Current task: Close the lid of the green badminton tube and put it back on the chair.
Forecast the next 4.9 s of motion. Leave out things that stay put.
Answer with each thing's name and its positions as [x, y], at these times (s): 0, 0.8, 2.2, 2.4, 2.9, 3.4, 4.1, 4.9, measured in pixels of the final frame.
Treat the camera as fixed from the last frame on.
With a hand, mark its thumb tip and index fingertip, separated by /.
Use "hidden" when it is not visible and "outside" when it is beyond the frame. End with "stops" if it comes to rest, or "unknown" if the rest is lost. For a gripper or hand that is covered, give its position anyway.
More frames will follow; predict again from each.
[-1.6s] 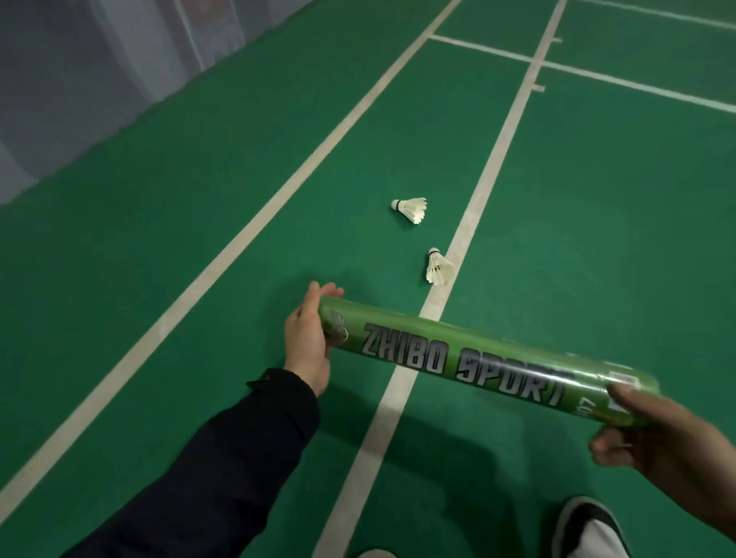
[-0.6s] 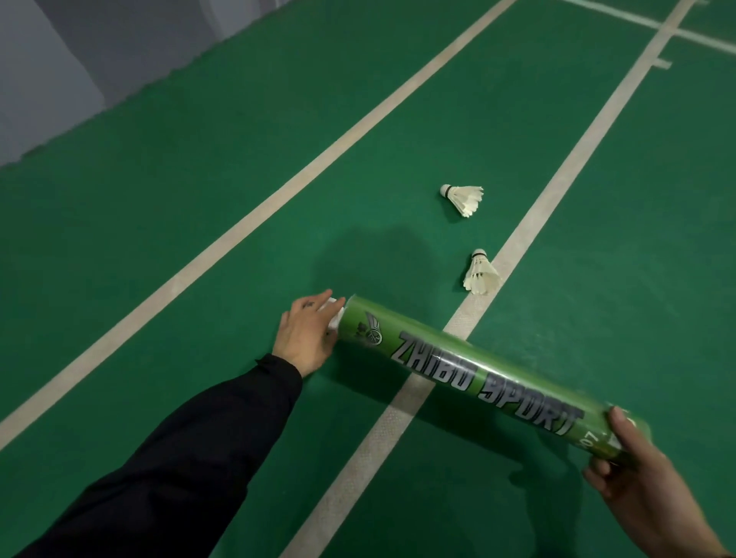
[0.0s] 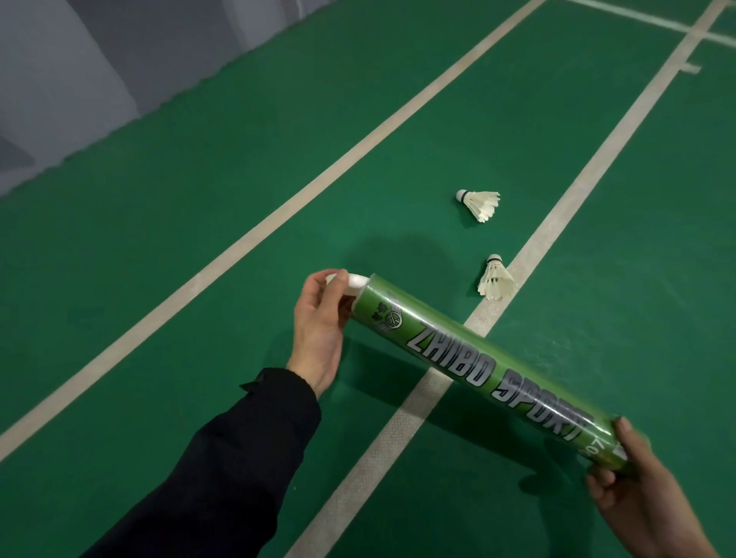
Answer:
green ZHIBO SPORT badminton tube: [495, 375] [478, 365] [465, 366] [410, 343] [374, 328] [332, 308] [371, 317] [372, 321]
white round tube lid: [348, 283] [353, 268] hidden hidden hidden hidden hidden hidden
left hand: [343, 275]/[344, 279] [333, 268]/[349, 257] [322, 303]/[344, 301] [286, 299]/[302, 296] [358, 317]/[362, 322] [302, 294]/[313, 296] [342, 298]/[355, 303] [348, 304]/[348, 311]
right hand: [617, 423]/[588, 420] [590, 420]/[562, 419] [579, 405]/[547, 403] [547, 368]/[512, 377] [534, 359]/[507, 368] [501, 297]/[496, 281] [505, 333]/[502, 330] [493, 347]/[488, 343]

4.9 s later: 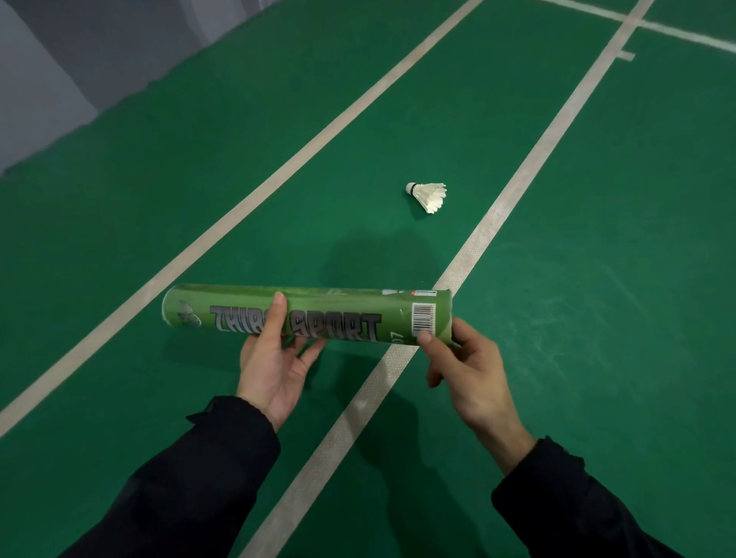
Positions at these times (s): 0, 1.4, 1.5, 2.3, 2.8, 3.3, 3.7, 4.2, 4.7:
green ZHIBO SPORT badminton tube: [307, 314] [357, 342] [357, 342] [233, 258] hidden hidden hidden hidden hidden
left hand: [285, 300]/[293, 307] [345, 338]/[347, 337] [345, 339]/[348, 340] [125, 245]/[188, 288] unknown
right hand: [419, 331]/[413, 328] [414, 351]/[397, 353] [415, 350]/[397, 354] [389, 249]/[358, 292] unknown

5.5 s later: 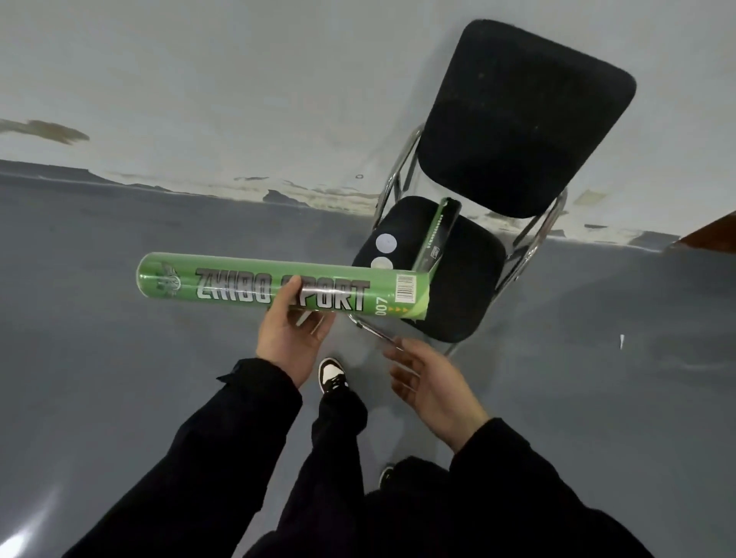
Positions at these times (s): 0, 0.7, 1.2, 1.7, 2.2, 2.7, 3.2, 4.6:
green ZHIBO SPORT badminton tube: [284, 285] [305, 231] [300, 224] [313, 216] [340, 211] [368, 220] [365, 219] [382, 247]
white round tube lid: [386, 243] [386, 243] [380, 243] [388, 217] [412, 210] [437, 219] [438, 226] hidden
left hand: [304, 280]/[308, 288] [315, 230]/[316, 236] [304, 227]/[306, 228] [314, 217]/[318, 218] [338, 210]/[343, 212] [366, 221]/[371, 226] [365, 220]/[371, 224] [306, 243]/[306, 244]
right hand: [400, 343]/[391, 342] [388, 249]/[388, 246] [384, 251]/[382, 234] [386, 225]/[391, 210] [409, 216]/[417, 203] [436, 217]/[443, 209] [424, 218]/[433, 214] [452, 226]/[444, 226]

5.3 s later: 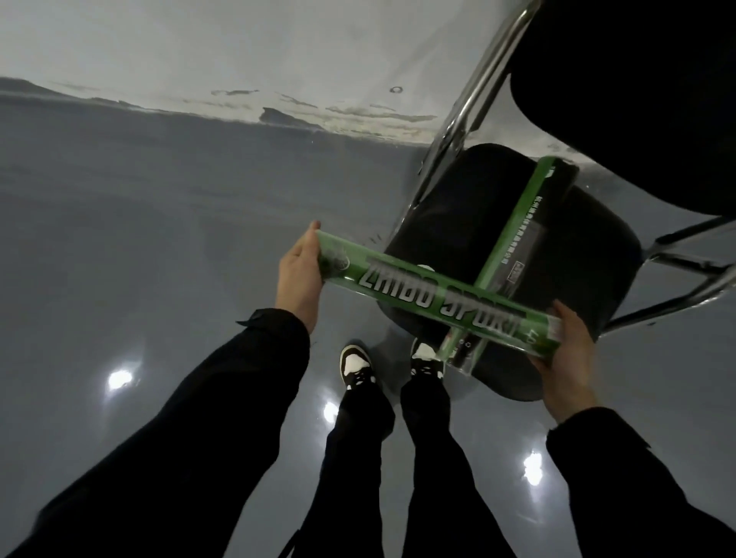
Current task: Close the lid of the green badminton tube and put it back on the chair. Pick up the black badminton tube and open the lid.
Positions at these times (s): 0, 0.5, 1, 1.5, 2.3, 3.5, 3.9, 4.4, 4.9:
green ZHIBO SPORT badminton tube: [437, 296] [476, 304] [595, 327] [576, 306] [599, 273] hidden hidden hidden hidden
black and green badminton tube: [512, 261] [512, 261] [512, 261] [512, 261] [527, 260] outside outside outside outside
left hand: [316, 234]/[321, 221] [406, 205]/[396, 210] [545, 232]/[501, 217] [469, 317]/[452, 295] [517, 354]/[502, 339] outside outside outside outside
right hand: [562, 310]/[549, 302] [578, 356]/[570, 347] [564, 369]/[610, 348] [539, 317]/[590, 323] [561, 296]/[573, 276] outside outside outside outside

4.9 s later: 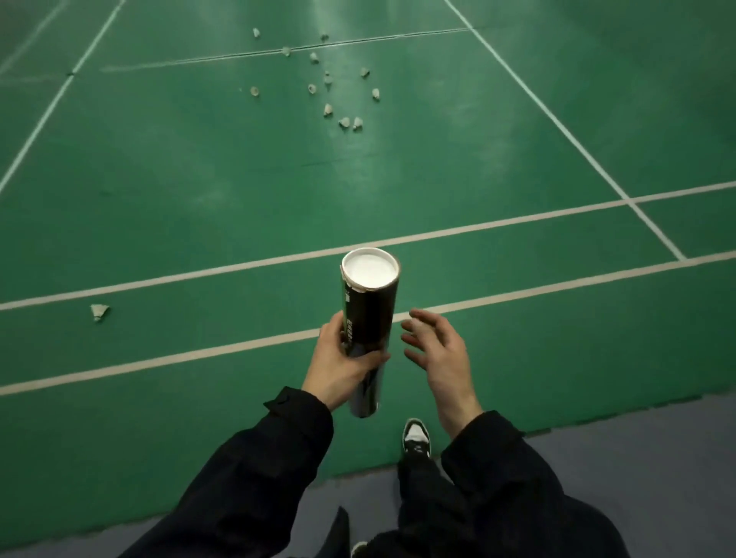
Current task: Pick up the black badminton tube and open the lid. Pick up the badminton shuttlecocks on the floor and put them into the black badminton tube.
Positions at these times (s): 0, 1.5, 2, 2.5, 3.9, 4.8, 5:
black and green badminton tube: [367, 331] [335, 25] [319, 12] outside outside outside [303, 7]
left hand: [389, 359]/[366, 325] [336, 39]/[345, 48] [335, 22]/[325, 27] [333, 3]/outside outside outside outside/[305, 6]
right hand: [411, 322]/[408, 312] [342, 23]/[353, 18] outside outside outside outside [319, 4]/[318, 6]

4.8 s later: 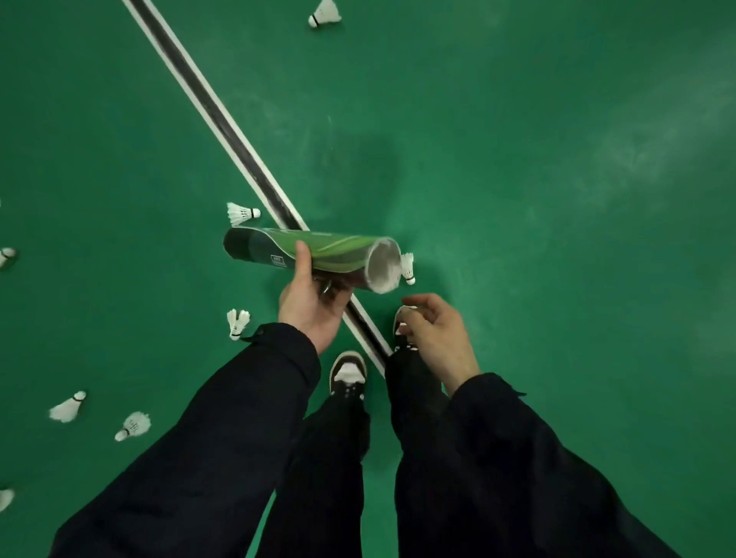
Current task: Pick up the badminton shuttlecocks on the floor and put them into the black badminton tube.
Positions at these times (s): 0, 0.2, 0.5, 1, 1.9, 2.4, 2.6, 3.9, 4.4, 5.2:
black and green badminton tube: [313, 254] [315, 237] [321, 211] [327, 206] [265, 96] [241, 18] [236, 17] [174, 375] [207, 373] [215, 340]
white feather shuttlecock: [407, 268] [407, 268] [397, 266] [397, 217] hidden hidden hidden hidden hidden hidden
white feather shuttlecock: [241, 214] [241, 214] [241, 214] [241, 214] [241, 214] [241, 214] [241, 214] [241, 214] [241, 214] [228, 227]
left hand: [306, 247]/[334, 257] [319, 235]/[335, 240] [325, 213]/[336, 213] [329, 203]/[347, 206] [269, 87]/[292, 95] [247, 7]/[263, 24] [246, 9]/[258, 19] [174, 367]/[190, 349] [210, 353]/[217, 341] [219, 321]/[227, 313]
right hand: [402, 312]/[400, 304] [405, 277]/[405, 270] [401, 271]/[396, 253] [388, 239]/[381, 232] [309, 127]/[302, 112] [316, 6]/[318, 4] [311, 16]/outside [216, 344]/[207, 348] [246, 289]/[238, 293] [237, 226]/[234, 226]

